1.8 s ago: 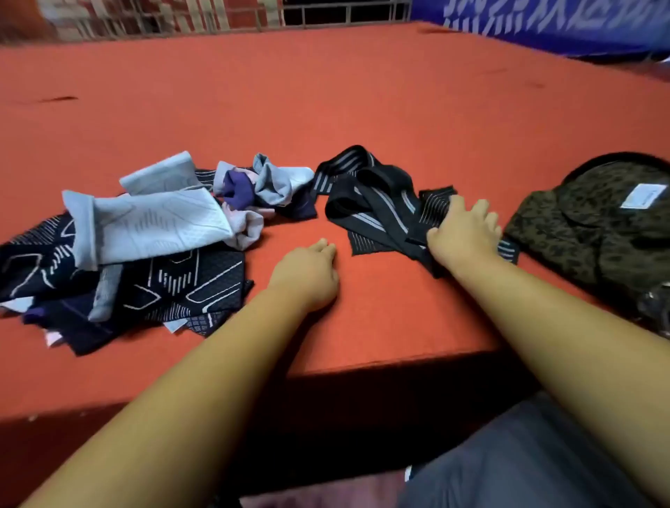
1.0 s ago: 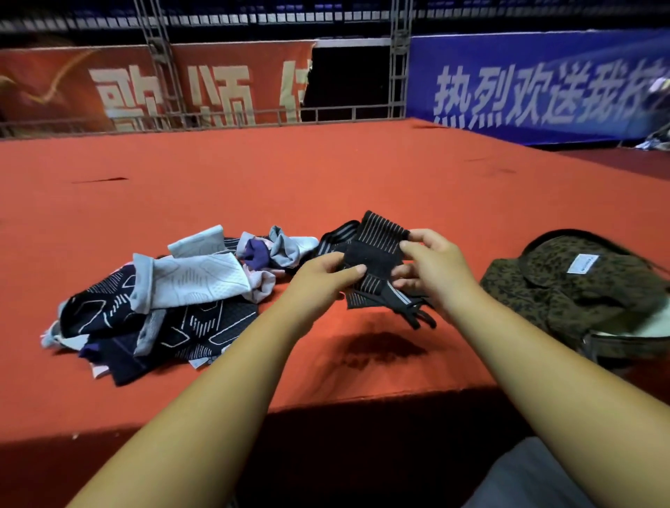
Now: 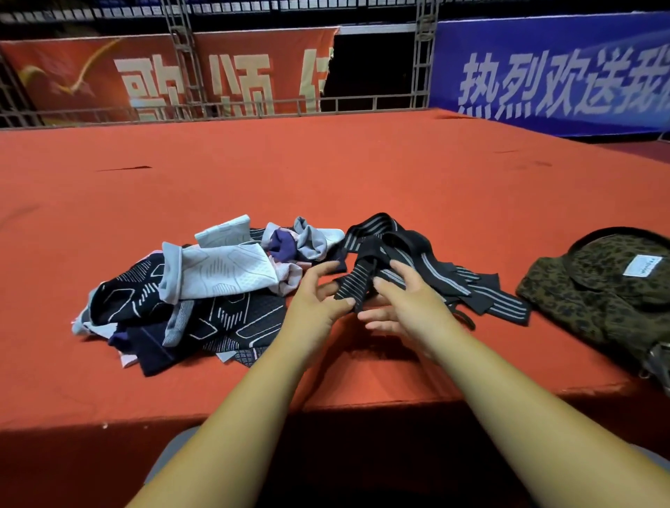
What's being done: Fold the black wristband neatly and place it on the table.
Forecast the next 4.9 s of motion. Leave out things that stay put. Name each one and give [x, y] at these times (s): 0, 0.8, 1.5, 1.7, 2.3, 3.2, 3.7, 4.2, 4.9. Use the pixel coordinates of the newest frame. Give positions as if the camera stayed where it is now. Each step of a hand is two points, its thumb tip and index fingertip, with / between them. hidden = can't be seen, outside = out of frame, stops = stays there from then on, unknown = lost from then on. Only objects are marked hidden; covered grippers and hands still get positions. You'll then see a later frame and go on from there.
black wristband with thin white pinstripes: [358, 281] [367, 303] [374, 332] [381, 342] [383, 341] [360, 347] [360, 348] [360, 356] [362, 348]
black wrist wrap with a double grey center stripe: [424, 267] [424, 267] [424, 267] [424, 267] [424, 267] [425, 258] [436, 238] [433, 242] [437, 235]
black wrist wrap with several wide grey stripes: [368, 227] [368, 227] [368, 227] [368, 227] [368, 227] [368, 227] [388, 218] stops
left hand: [351, 307]/[341, 269] [354, 304]/[363, 304] [366, 304]/[391, 329] [377, 310]/[387, 345] [397, 282]/[399, 302] [365, 284]/[373, 286] [362, 278]/[368, 282] [369, 284]/[376, 288] [372, 284]/[378, 289]
right hand: [373, 278]/[385, 264] [388, 293]/[383, 300] [441, 280]/[433, 274] [442, 279]/[436, 275] [421, 274]/[418, 270] [402, 308]/[402, 289] [389, 270]/[393, 259] [425, 278]/[466, 239] [471, 260]/[471, 241]

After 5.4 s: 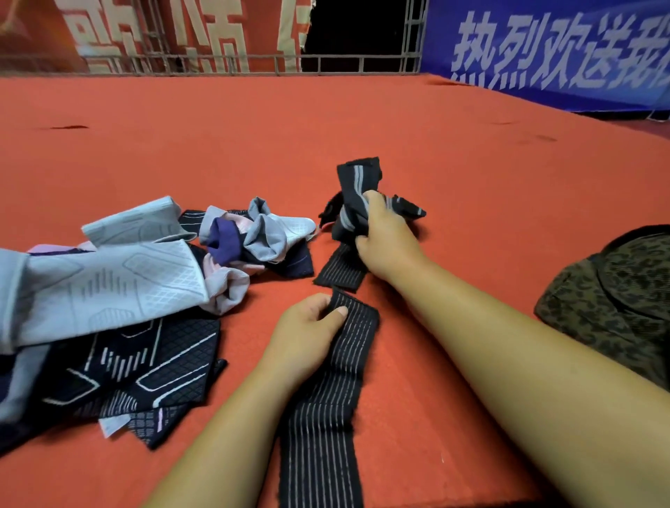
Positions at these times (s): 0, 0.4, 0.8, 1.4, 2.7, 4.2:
black wristband with thin white pinstripes: [327, 398] [327, 397] [341, 399] [340, 391] [330, 395] [336, 374]
black wrist wrap with a double grey center stripe: [359, 194] [325, 207] stops
black wrist wrap with several wide grey stripes: [398, 207] [374, 203] stops
left hand: [343, 309]/[347, 318] [336, 303]/[342, 295] [339, 290]/[349, 283] [325, 302]/[343, 283] [294, 271]/[317, 269] [319, 295]/[325, 291]
right hand: [368, 238]/[366, 202] [368, 238]/[368, 224] [368, 311]/[366, 326] [368, 307]/[355, 304] [347, 312]/[356, 341] [351, 321]/[352, 340]

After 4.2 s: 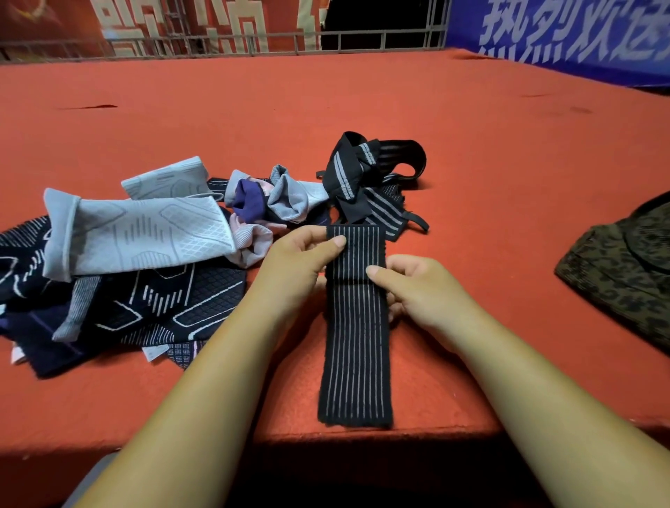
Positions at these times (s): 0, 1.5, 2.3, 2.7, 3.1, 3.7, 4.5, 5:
black wristband with thin white pinstripes: [356, 314] [377, 276] [432, 266] [488, 230] [490, 248] [499, 249] stops
black wristband with thin white pinstripes: [360, 234] [360, 234] [360, 234] [360, 234] [360, 234] [389, 230] [414, 294] [402, 319]
left hand: [340, 243]/[346, 241] [354, 261]/[366, 246] [406, 262]/[411, 242] [469, 235]/[453, 217] [433, 245]/[441, 228] [375, 235]/[380, 239] [385, 246]/[382, 212] [342, 222]/[350, 239]
right hand: [370, 270]/[371, 289] [389, 256]/[377, 275] [446, 261]/[435, 235] [511, 237]/[515, 207] [517, 239]/[517, 221] [423, 234]/[412, 242] [414, 252]/[396, 248] [387, 251]/[373, 257]

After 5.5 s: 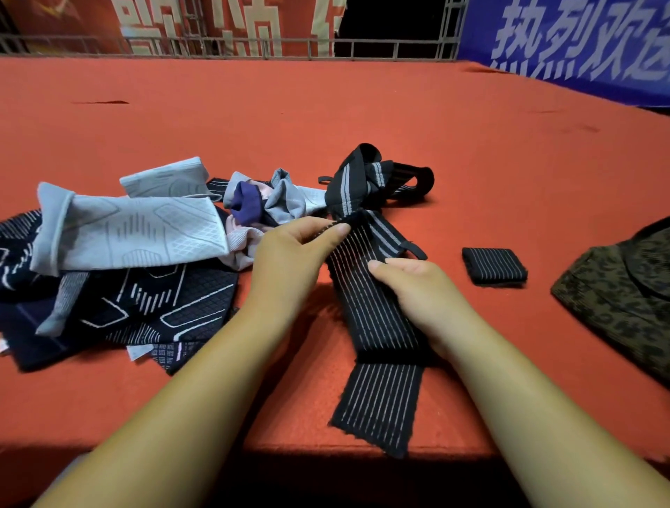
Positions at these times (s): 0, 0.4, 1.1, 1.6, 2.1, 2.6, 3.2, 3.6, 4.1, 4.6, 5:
black wristband with thin white pinstripes: [380, 330] [384, 340] [384, 338] [388, 325] [389, 332] [386, 326] [384, 328] [377, 317] [372, 307] [371, 302] [370, 299]
left hand: [340, 228]/[344, 234] [370, 258]/[372, 241] [368, 266]/[375, 244] [357, 258]/[353, 254] [354, 264]/[360, 251] [349, 260]/[357, 244] [373, 280]/[388, 256] [353, 272]/[362, 249] [332, 280]/[360, 257] [355, 272]/[365, 270] [357, 274]/[371, 263]
right hand: [371, 264]/[366, 285] [383, 269]/[363, 258] [388, 278]/[368, 259] [400, 265]/[377, 250] [401, 256]/[390, 236] [398, 263]/[383, 250] [393, 257]/[413, 226] [383, 263]/[382, 257] [405, 272]/[385, 258] [387, 279]/[390, 252] [382, 271]/[377, 247]

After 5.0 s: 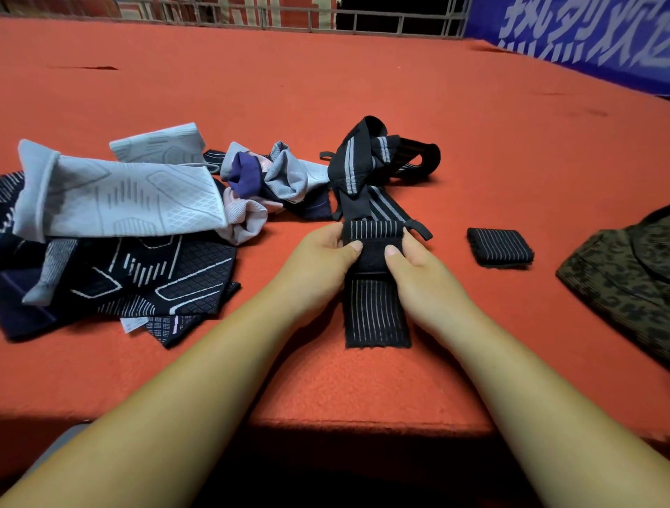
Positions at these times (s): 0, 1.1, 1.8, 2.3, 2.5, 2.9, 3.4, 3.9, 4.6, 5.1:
black wristband with thin white pinstripes: [374, 274] [388, 249] [493, 218] [516, 285] [508, 287] [516, 286] [525, 285] stops
black wrist wrap with a double grey center stripe: [357, 157] [357, 157] [357, 157] [357, 157] [357, 157] [357, 157] [405, 218] [374, 221] [317, 153] [257, 169]
black wrist wrap with several wide grey stripes: [414, 160] [414, 160] [414, 160] [414, 160] [414, 160] [412, 170] [444, 170] [432, 179] [414, 190] [364, 159]
left hand: [361, 249]/[375, 238] [354, 256]/[360, 233] [470, 223]/[459, 200] [496, 268]/[491, 266] [456, 255]/[455, 250] [412, 237]/[411, 248] [392, 252]/[383, 255] [366, 229]/[363, 227] [250, 152]/[263, 142] [184, 125]/[227, 119]
right hand: [387, 246]/[381, 223] [407, 260]/[400, 225] [517, 218]/[511, 190] [538, 254]/[542, 259] [542, 248]/[548, 249] [493, 231]/[478, 233] [413, 220]/[405, 240] [385, 264]/[383, 215] [414, 204]/[413, 170] [344, 211]/[343, 163]

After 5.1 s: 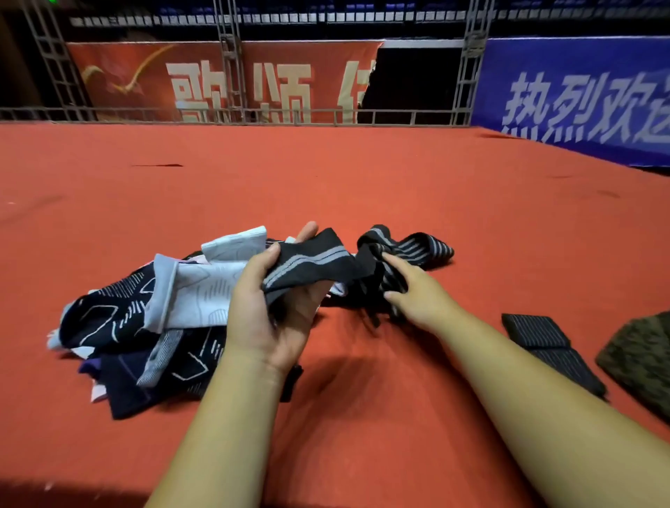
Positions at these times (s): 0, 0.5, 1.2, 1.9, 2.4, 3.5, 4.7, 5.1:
black wrist wrap with a double grey center stripe: [312, 262] [300, 337] [373, 328] [411, 405] [402, 392] [406, 422] [410, 398] [403, 399]
black wrist wrap with several wide grey stripes: [403, 255] [401, 264] [420, 270] stops
left hand: [283, 250]/[308, 241] [270, 250]/[296, 258] [357, 281]/[322, 271] [380, 285]/[372, 315] [379, 311]/[384, 299] [377, 346]/[389, 333] [396, 357]/[396, 341] [386, 344]/[387, 325]
right hand: [388, 299]/[385, 258] [399, 297]/[394, 274] [389, 289]/[368, 265] [399, 371]/[385, 376] [405, 352]/[389, 364] [418, 349]/[382, 349] [417, 361]/[404, 353] [424, 362]/[410, 360]

